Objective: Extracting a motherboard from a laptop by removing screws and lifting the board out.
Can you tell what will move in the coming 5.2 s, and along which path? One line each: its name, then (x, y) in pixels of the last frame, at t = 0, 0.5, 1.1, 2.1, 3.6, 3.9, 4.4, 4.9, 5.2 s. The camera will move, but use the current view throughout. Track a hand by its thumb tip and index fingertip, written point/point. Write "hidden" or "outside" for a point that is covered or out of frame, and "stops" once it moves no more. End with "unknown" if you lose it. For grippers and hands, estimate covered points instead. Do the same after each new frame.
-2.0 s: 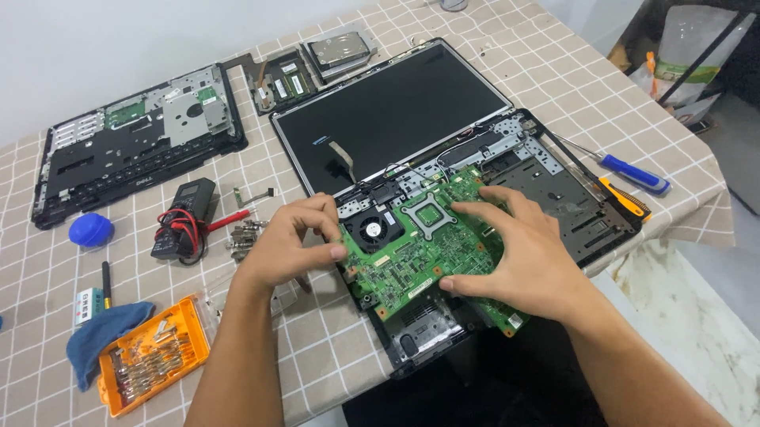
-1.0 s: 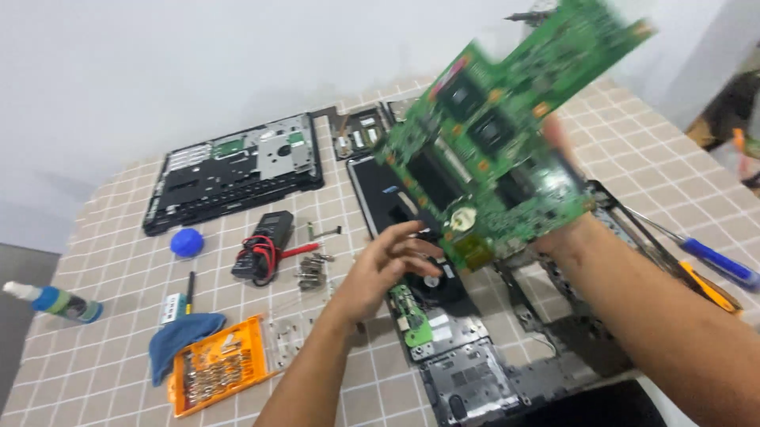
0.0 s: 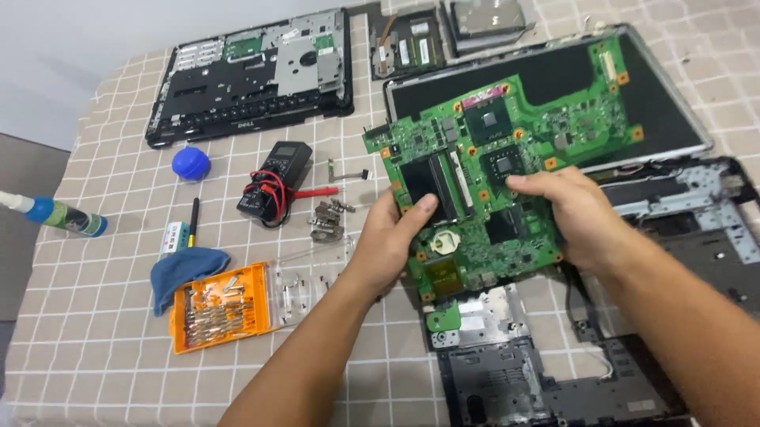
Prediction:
green laptop motherboard: (489, 180) (491, 184) (486, 189) (421, 128) (440, 133) (438, 133) (450, 130) (483, 200) (479, 201)
left hand: (426, 202)/(434, 183) (436, 208)/(427, 177) (420, 200)/(429, 182) (377, 175)/(386, 161) (351, 172)/(390, 156) (350, 174)/(391, 157) (380, 183)/(386, 166) (411, 194)/(403, 174) (401, 188)/(402, 172)
right hand: (507, 181)/(510, 194) (519, 162)/(507, 170) (507, 152)/(508, 180) (584, 131)/(481, 148) (551, 150)/(541, 170) (549, 151)/(535, 161) (566, 149)/(562, 150) (553, 158)/(565, 128) (537, 167)/(564, 127)

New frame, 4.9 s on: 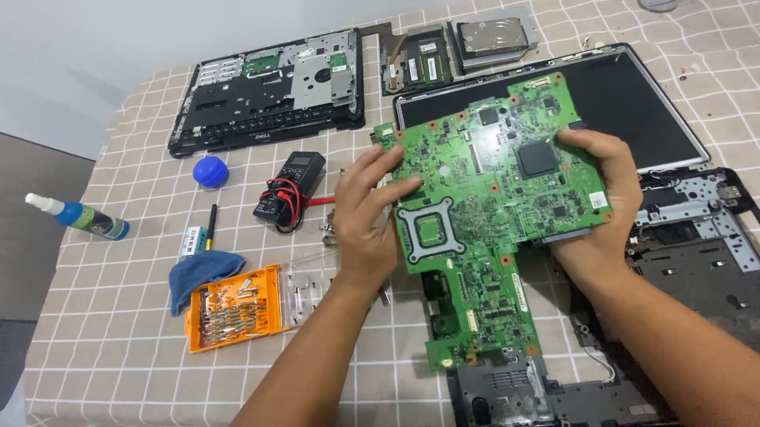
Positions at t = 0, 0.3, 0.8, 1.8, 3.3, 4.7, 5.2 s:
green laptop motherboard: (489, 204) (485, 205) (488, 201) (461, 128) (451, 170) (226, 78) (233, 97)
left hand: (422, 197)/(415, 179) (412, 192)/(413, 177) (413, 202)/(414, 177) (429, 246)/(438, 204) (392, 223)/(398, 180) (361, 189)/(400, 227) unknown
right hand: (555, 165)/(565, 138) (539, 174)/(565, 137) (563, 154)/(578, 123) (546, 159)/(553, 148) (512, 197)/(510, 177) (236, 95)/(240, 95) (235, 111)/(241, 108)

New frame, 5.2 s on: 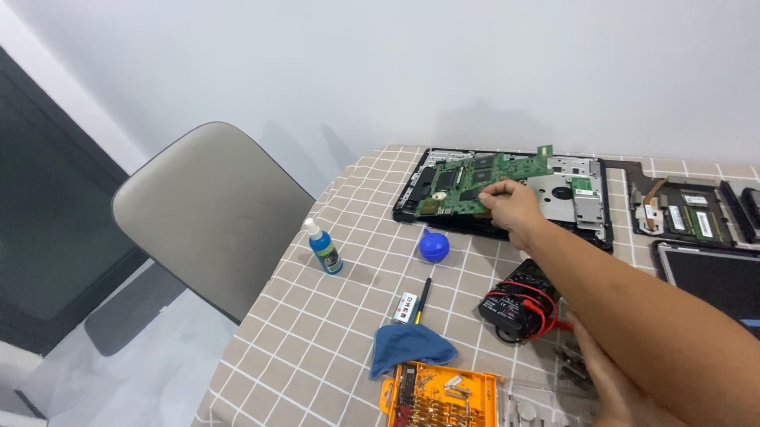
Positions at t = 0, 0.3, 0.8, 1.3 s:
right hand: (482, 195)/(485, 193) (469, 201)/(474, 198) (513, 213)/(503, 212) outside

